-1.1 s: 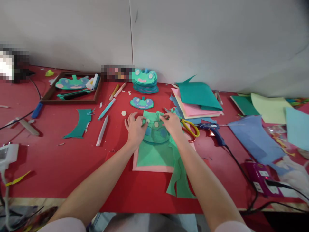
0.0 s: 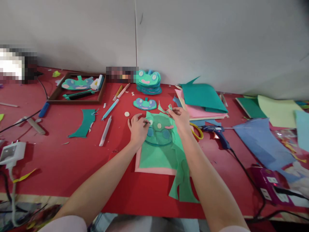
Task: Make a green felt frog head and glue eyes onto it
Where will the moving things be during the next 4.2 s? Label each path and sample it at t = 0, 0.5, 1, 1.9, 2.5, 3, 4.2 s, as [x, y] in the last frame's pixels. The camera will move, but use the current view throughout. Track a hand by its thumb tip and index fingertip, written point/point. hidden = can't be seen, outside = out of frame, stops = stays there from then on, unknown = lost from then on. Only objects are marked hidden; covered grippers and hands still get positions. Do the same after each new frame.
green felt frog head with blue patches: [158, 135] [158, 135] [158, 135] [161, 129] [161, 129] [162, 129] [159, 135]
small green felt scrap: [169, 108] [179, 110] [179, 109] [177, 105] stops
left hand: [148, 123]/[148, 123] [147, 122]/[147, 119] [143, 121]/[144, 119] [147, 120]/[149, 115] [149, 122]/[150, 117] [151, 125]/[150, 118] [148, 126]/[148, 129]
right hand: [169, 109]/[172, 110] [177, 109]/[178, 104] [166, 113]/[164, 112] [188, 103]/[185, 103] [188, 107]/[192, 101] [176, 132]/[175, 132] [173, 132]/[172, 129]

